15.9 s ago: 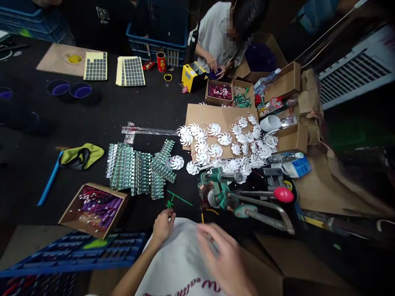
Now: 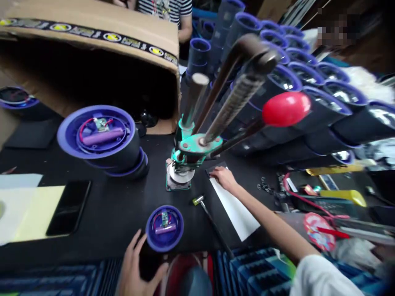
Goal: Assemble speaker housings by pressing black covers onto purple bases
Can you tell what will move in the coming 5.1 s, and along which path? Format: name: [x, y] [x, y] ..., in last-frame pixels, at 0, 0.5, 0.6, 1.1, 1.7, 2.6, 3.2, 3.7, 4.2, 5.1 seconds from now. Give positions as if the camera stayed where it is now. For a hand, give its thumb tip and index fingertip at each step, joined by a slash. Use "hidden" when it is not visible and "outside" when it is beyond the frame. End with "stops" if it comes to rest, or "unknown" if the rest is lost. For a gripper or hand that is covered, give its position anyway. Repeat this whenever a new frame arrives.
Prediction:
purple and black speaker base: [165, 230] [147, 221] [150, 222] [152, 221] [155, 220] [151, 219] [151, 220] [135, 223] [110, 210] [110, 210]
purple and black speaker base: [99, 138] [99, 138] [99, 138] [99, 138] [99, 138] [99, 138] [99, 138] [104, 188] [173, 231] [173, 217]
left hand: [159, 260]/[143, 236] [160, 230]/[127, 230] [156, 239]/[124, 231] [167, 237]/[136, 215] [164, 238]/[145, 211] [157, 238]/[147, 209] [147, 225]/[147, 209] [121, 223]/[126, 214] unknown
right hand: [212, 175]/[209, 176] [206, 180]/[209, 180] [206, 180]/[208, 178] [208, 185]/[206, 181] [205, 191]/[203, 188] [151, 225]/[154, 221] [151, 220]/[154, 213] [113, 228]/[107, 221] [210, 200]/[203, 194] [214, 189]/[208, 186]

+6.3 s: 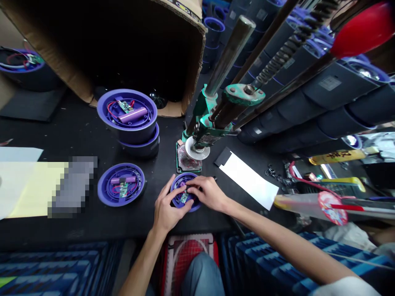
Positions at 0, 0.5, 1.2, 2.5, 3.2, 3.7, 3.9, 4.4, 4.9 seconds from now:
purple and black speaker base: [186, 192] [187, 193] [187, 192] [187, 192] [115, 209] [98, 171] stops
purple and black speaker base: [128, 114] [128, 114] [128, 114] [128, 114] [132, 113] [191, 193] [194, 193] [191, 193] [189, 197]
left hand: [189, 200]/[186, 187] [189, 200]/[186, 186] [179, 196]/[183, 189] [184, 199]/[185, 183] [114, 209]/[89, 198] [182, 211]/[176, 186] [198, 207]/[188, 179] [198, 206]/[182, 181] [181, 197]/[188, 186]
right hand: [189, 188]/[185, 185] [193, 186]/[186, 188] [194, 200]/[193, 202] [192, 195]/[196, 191] [128, 136]/[121, 133] [210, 207]/[206, 196] [230, 163]/[228, 163] [225, 167]/[222, 167] [193, 190]/[189, 193]

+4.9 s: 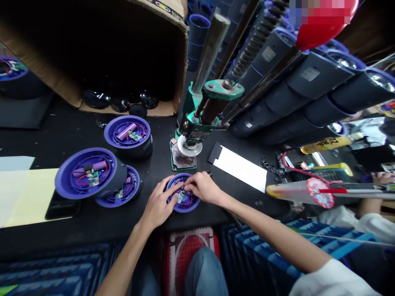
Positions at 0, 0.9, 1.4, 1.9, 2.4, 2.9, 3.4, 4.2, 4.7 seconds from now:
purple and black speaker base: [183, 192] [178, 193] [175, 198] [172, 203] [172, 203] [180, 196] [182, 203] [180, 188] [190, 167]
round black cover: hidden hidden [86, 112] [129, 174] [204, 229] [205, 212] [195, 205] [181, 184] [189, 163]
left hand: [176, 193]/[182, 182] [178, 201]/[177, 183] unknown
right hand: [187, 185]/[184, 188] [177, 186]/[179, 178] [68, 118]/[75, 108] [129, 223]/[146, 144] [197, 262]/[211, 214] [200, 231]/[212, 197] [191, 220]/[198, 191] [185, 198]/[186, 171] [212, 171]/[225, 150]

